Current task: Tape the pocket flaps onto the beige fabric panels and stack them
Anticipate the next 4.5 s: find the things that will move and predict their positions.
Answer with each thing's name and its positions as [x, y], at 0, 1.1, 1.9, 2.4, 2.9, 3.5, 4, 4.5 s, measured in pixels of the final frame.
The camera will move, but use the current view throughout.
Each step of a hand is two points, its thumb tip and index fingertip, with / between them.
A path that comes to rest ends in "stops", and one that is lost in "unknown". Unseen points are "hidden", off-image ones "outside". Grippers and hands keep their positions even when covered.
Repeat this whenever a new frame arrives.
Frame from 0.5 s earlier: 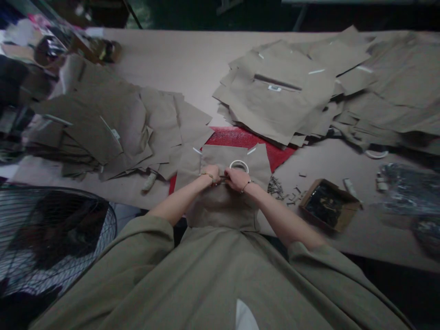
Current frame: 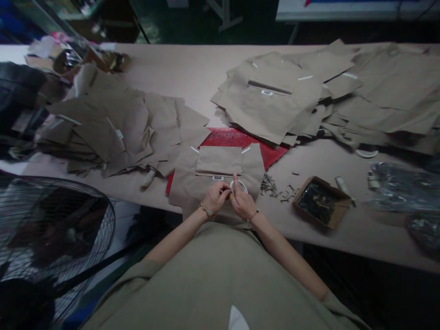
white tape roll: [239, 189] [280, 180] hidden hidden [309, 178] [321, 212] [348, 207] hidden
beige fabric panel with pocket flap: [217, 181] [220, 182] [228, 156] [242, 125] [256, 95] stops
beige fabric panel with pocket flap: [129, 130] [129, 130] [129, 130] [145, 118] [216, 167] [215, 179] stops
left hand: [229, 190]/[230, 191] [216, 178]/[216, 170] [156, 139]/[148, 136] [149, 124]/[152, 126] [204, 210]/[210, 212] [219, 174]/[213, 172] [216, 175]/[211, 174] [205, 184]/[203, 180]
right hand: [231, 194]/[233, 176] [260, 172]/[270, 166] [227, 93]/[223, 90] unknown

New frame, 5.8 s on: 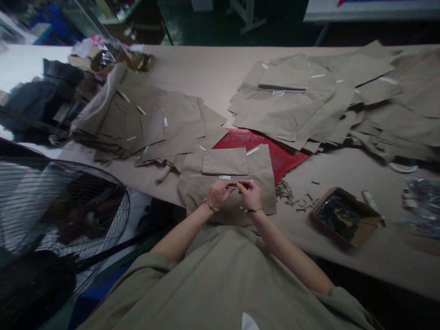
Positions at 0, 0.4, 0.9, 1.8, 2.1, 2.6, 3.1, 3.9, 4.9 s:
white tape roll: [245, 185] [244, 172] stops
small metal tag: [234, 185] [225, 176] [223, 176] [226, 176] [222, 176] [225, 177] [222, 177] [225, 176] [226, 175]
left hand: [235, 188]/[235, 185] [221, 176]/[223, 175] [217, 176]/[218, 173] [221, 177]/[226, 177] [215, 173]/[218, 173] [223, 177]/[223, 177] [215, 176]/[214, 176] [223, 174]/[221, 176] [224, 175]/[223, 174]
right hand: [236, 182]/[238, 182] [229, 178]/[230, 176] stops

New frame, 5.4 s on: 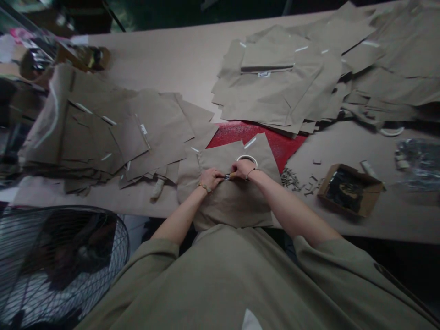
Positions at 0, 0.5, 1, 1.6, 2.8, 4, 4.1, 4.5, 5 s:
white tape roll: [247, 163] [241, 165] [241, 167] [237, 163] [239, 164] [244, 165] [246, 165] [244, 160] [241, 160]

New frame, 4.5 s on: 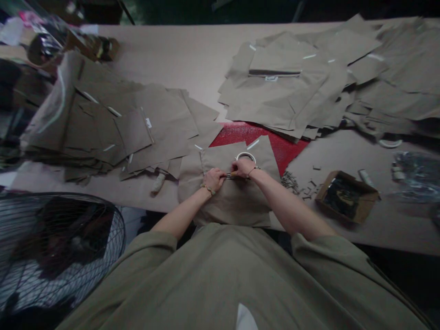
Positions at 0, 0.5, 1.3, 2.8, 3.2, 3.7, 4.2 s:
white tape roll: [246, 160] [243, 160] [243, 185] [257, 186] [295, 171] [293, 174] [284, 163]
left hand: [225, 177]/[226, 176] [225, 177]/[223, 174] [233, 184]/[234, 185] [233, 186]/[235, 187] [229, 176]/[228, 169] [227, 176]/[220, 174] [221, 181]/[222, 180]
right hand: [231, 175]/[234, 171] [229, 177]/[232, 173] [234, 192]/[236, 170] [255, 176]/[251, 178] [273, 168]/[279, 160] [268, 170]/[277, 166] [271, 166]/[277, 161]

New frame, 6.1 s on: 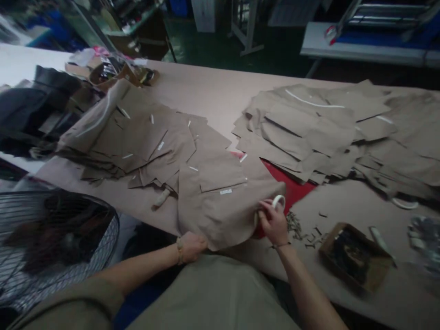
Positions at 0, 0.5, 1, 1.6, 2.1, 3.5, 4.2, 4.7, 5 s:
white tape roll: [278, 204] [245, 208] [243, 221] [244, 196] [245, 196] [242, 191] [240, 191] [241, 194] [242, 212]
beige fabric panel with pocket flap: [225, 197] [223, 210] stops
right hand: [262, 209]/[261, 201] [232, 218]/[231, 213] [232, 226]/[231, 227] [228, 202]/[229, 202] [228, 203]/[229, 202] [227, 204]/[229, 200] [226, 206]/[229, 201] [227, 205]/[228, 194] [233, 218]/[239, 197]

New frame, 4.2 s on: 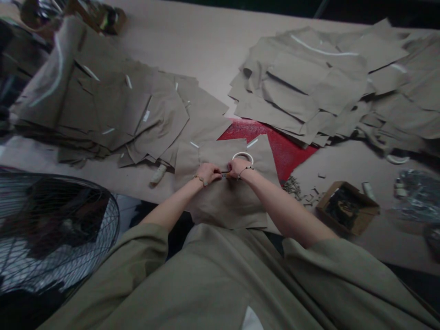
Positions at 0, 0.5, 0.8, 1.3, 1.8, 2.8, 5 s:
white tape roll: [242, 160] [243, 163] [246, 180] [241, 200] [241, 204] [289, 175] [384, 69]
beige fabric panel with pocket flap: [223, 180] [223, 180] [223, 180] [223, 180] [223, 180] [228, 180] [303, 53]
beige fabric panel with pocket flap: [151, 119] [151, 119] [151, 119] [151, 119] [151, 119] [151, 119] [241, 181]
left hand: [221, 176]/[220, 175] [225, 177]/[221, 171] [237, 181]/[238, 177] [234, 199]/[236, 194] [236, 204]/[238, 206] [210, 160]/[206, 155] [242, 187]/[239, 185]
right hand: [227, 177]/[230, 173] [230, 176]/[230, 165] [237, 187]/[242, 166] [240, 200]/[237, 197] [239, 202]/[237, 203] [266, 169]/[274, 166] [439, 63]/[387, 57]

